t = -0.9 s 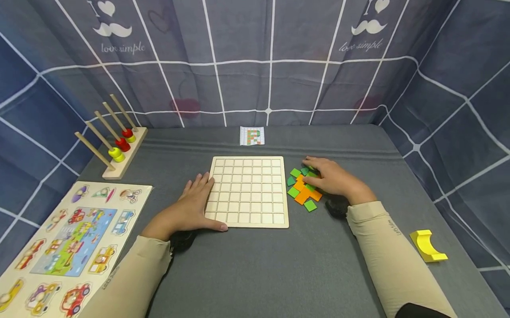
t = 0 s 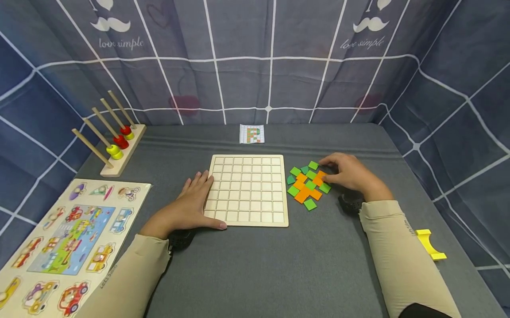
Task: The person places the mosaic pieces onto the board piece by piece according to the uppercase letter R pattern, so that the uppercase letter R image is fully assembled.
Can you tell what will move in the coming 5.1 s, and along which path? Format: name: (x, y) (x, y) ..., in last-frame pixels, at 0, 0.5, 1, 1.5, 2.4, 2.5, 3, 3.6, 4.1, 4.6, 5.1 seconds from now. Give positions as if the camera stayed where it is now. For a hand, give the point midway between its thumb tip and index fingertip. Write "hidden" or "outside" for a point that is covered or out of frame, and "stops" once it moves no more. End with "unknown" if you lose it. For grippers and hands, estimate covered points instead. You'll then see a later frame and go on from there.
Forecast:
orange square mosaic tile: (321, 175) (322, 175) (323, 175) (323, 175) (323, 173) (323, 173) (306, 167) (267, 168) (252, 169) (241, 167) (237, 168)
right hand: (321, 171) (322, 173) (324, 175) (323, 177) (323, 175) (322, 174) (306, 169) (266, 170) (251, 170) (240, 167) (236, 167)

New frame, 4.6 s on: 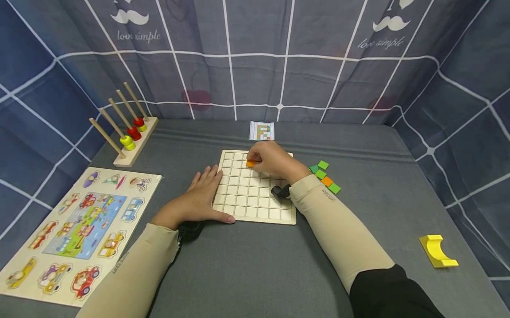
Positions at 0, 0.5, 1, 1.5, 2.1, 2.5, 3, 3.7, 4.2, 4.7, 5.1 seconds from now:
right hand: (250, 163) (245, 164) (243, 164) (245, 162) (257, 161) (273, 160) (302, 159) (320, 160) (323, 161) stops

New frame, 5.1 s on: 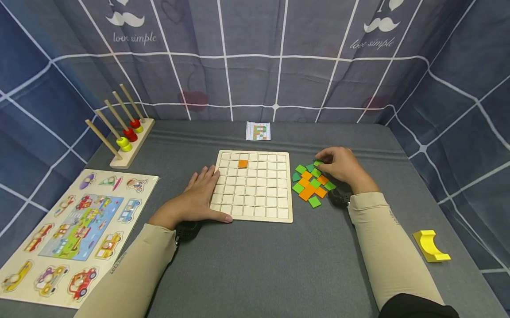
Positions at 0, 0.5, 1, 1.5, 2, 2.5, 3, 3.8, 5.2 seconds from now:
light green square mosaic tile: (317, 163) (317, 164) (318, 163) (318, 164) (318, 163) (315, 163) (304, 163) (268, 163) (253, 163)
right hand: (318, 163) (318, 164) (317, 164) (317, 164) (317, 164) (314, 163) (301, 162) (264, 162) (249, 164)

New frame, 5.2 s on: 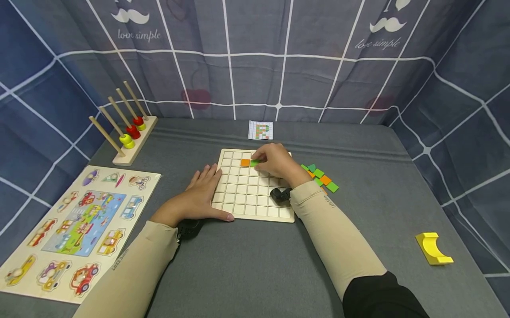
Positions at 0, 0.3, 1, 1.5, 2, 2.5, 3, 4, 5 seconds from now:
right hand: (251, 163) (251, 163) (268, 162) (296, 164) (315, 168) (324, 175) (323, 177) stops

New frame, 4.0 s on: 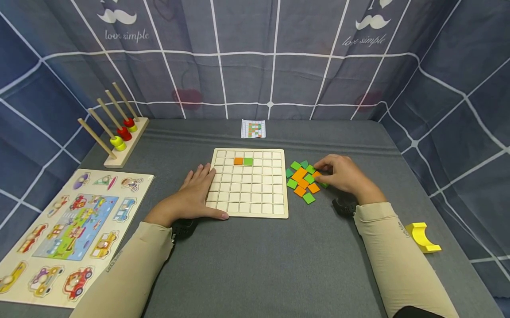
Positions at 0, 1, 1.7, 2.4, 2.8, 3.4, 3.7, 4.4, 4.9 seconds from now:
orange square mosaic tile: (316, 175) (317, 175) (318, 175) (318, 174) (319, 172) (316, 169) (309, 167) (275, 162) (263, 161)
right hand: (315, 174) (315, 175) (315, 175) (316, 175) (317, 173) (315, 170) (306, 167) (272, 163) (260, 161)

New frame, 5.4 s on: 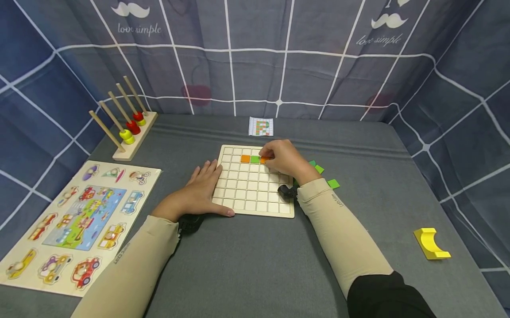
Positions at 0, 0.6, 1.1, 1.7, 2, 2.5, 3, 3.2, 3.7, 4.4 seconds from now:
right hand: (262, 159) (262, 159) (263, 159) (263, 159) (264, 158) (265, 159) (266, 158) (267, 159) (274, 159) (299, 159)

